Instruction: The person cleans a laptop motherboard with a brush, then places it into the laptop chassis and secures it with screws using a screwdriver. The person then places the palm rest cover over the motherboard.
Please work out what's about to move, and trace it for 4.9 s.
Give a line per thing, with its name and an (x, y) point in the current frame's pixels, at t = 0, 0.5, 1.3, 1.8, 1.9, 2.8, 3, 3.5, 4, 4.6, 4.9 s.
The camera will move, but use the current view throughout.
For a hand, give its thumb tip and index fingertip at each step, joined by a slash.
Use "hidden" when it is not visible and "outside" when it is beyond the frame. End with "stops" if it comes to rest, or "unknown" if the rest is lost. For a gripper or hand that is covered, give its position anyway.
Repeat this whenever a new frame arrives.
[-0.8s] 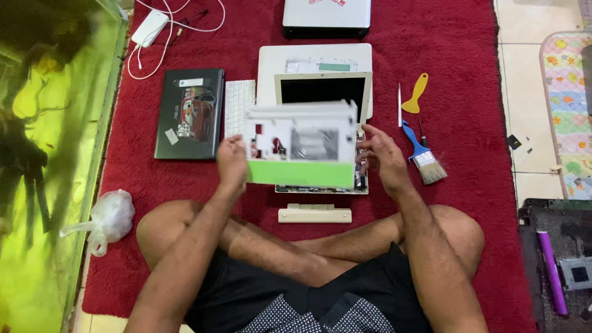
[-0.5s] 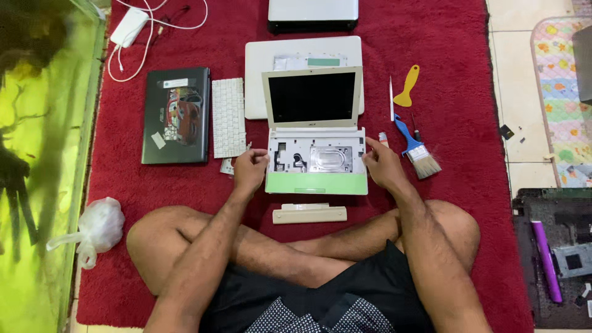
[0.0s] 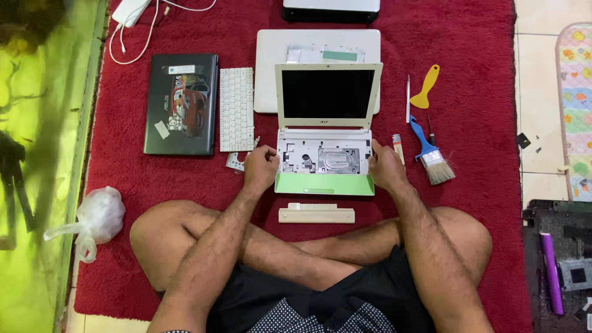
left hand: (278, 158)/(277, 155) (290, 173)/(277, 156) (288, 171)/(275, 155) (288, 169)/(276, 154) (287, 169)/(275, 154) (279, 152)/(278, 142) (269, 134)/(277, 134) (271, 139)/(281, 136) (280, 149)/(279, 137) (283, 168)/(277, 152) (281, 164)/(275, 152)
right hand: (370, 159)/(372, 142) (370, 157)/(371, 136) (372, 158)/(373, 138) (372, 158)/(373, 137) (371, 161)/(373, 140) (377, 129)/(384, 118) (374, 130)/(383, 118) (368, 140)/(374, 131) (360, 132)/(371, 122) (368, 156)/(372, 131) (356, 192)/(375, 143)

